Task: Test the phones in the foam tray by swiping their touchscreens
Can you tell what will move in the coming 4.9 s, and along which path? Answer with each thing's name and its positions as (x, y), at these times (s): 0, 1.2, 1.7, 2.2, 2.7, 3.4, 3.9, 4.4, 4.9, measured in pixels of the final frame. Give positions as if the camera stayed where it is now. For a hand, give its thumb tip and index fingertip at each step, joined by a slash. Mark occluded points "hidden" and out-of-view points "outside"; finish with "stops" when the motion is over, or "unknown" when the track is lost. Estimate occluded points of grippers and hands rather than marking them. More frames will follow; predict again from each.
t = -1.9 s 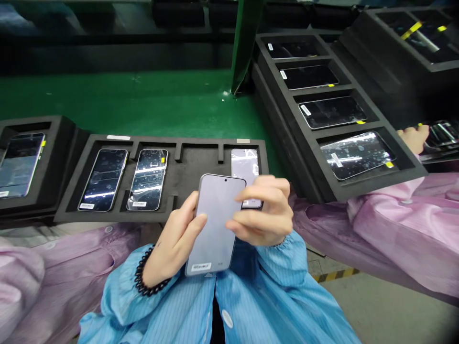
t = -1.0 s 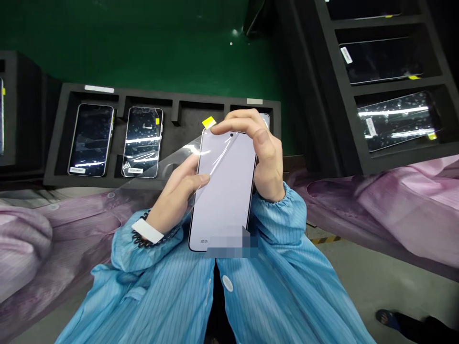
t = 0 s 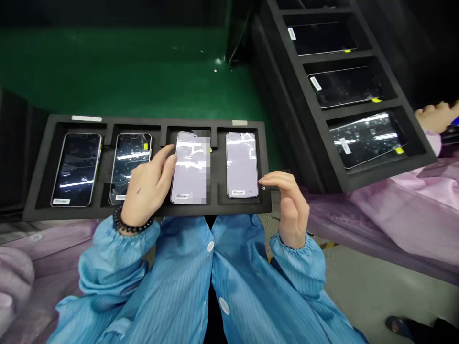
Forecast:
left hand: (176, 160)/(179, 150) (171, 227)/(175, 193) (173, 228)/(176, 195) (173, 228)/(176, 192) (172, 225)/(174, 191) (171, 226)/(173, 192) (187, 191)/(183, 154) (197, 188)/(198, 157) (188, 193)/(199, 170)
right hand: (285, 197)/(261, 184) (244, 208)/(237, 188) (245, 207)/(236, 189) (245, 207)/(238, 189) (245, 208)/(241, 186) (245, 208)/(244, 185) (260, 184)/(270, 155) (257, 180)/(269, 156) (258, 181)/(268, 159)

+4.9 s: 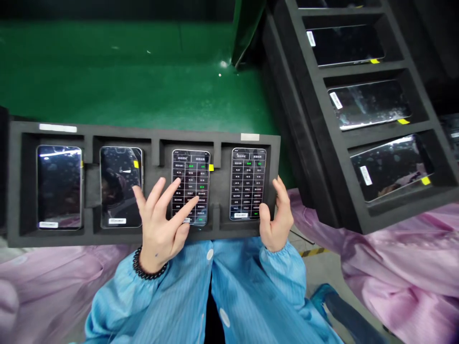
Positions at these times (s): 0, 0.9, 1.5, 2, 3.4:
left hand: (186, 223)/(199, 197) (198, 219)/(199, 184) (198, 219)/(203, 187) (144, 212)/(147, 172) (126, 189)/(70, 174)
right hand: (262, 203)/(275, 181) (263, 201)/(265, 180) (263, 201)/(273, 179) (270, 210)/(283, 188) (184, 185)/(175, 178)

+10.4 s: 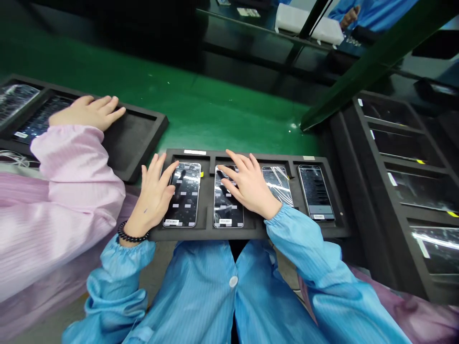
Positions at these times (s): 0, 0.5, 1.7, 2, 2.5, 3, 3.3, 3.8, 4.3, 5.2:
left hand: (173, 186)/(179, 162) (170, 185)/(175, 161) (185, 177)/(189, 166) (189, 179)/(196, 166) (165, 184)/(172, 167) (173, 196)/(182, 182) (178, 199)/(187, 181) (161, 212)/(171, 194) (186, 212)/(195, 189) (174, 232)/(186, 204)
right hand: (223, 179)/(219, 170) (240, 181)/(237, 170) (242, 207)/(234, 194) (246, 210)/(238, 197) (251, 212)/(242, 199) (227, 197)/(223, 184) (240, 203)/(234, 194) (227, 207)/(223, 196) (237, 213)/(231, 206) (238, 219)/(230, 207)

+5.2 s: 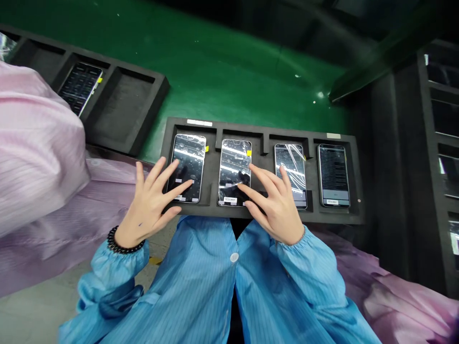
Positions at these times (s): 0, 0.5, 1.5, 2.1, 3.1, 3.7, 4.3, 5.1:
left hand: (178, 207)/(190, 180) (163, 210)/(176, 178) (163, 210)/(178, 182) (155, 223)/(180, 190) (178, 153)/(197, 138) (187, 148)/(198, 137) (196, 150)/(205, 143) (199, 151)/(206, 143)
right hand: (245, 199)/(238, 186) (249, 210)/(242, 205) (223, 206)/(217, 196) (230, 197)/(223, 188) (254, 150)/(249, 145) (230, 150)/(224, 145) stops

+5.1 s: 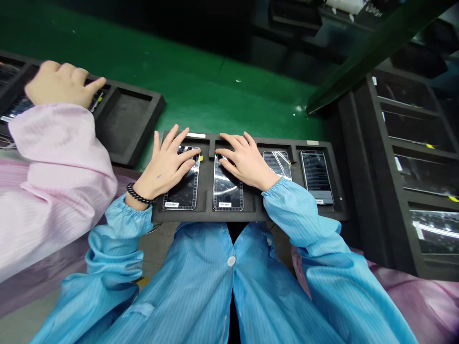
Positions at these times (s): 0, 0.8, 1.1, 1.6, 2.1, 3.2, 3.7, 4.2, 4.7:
left hand: (194, 160)/(201, 153) (171, 159)/(179, 151) (171, 161)/(176, 151) (177, 165)/(176, 153) (177, 166)/(177, 153) (177, 186)/(177, 167) (175, 200)/(175, 179) (174, 214)/(173, 190) (172, 223)/(170, 200)
right hand: (220, 159)/(216, 154) (242, 161)/(237, 155) (244, 160)/(239, 156) (243, 164)/(239, 157) (242, 167)/(240, 160) (242, 177)/(239, 168) (243, 189)/(240, 180) (244, 202)/(240, 192) (243, 214)/(241, 204)

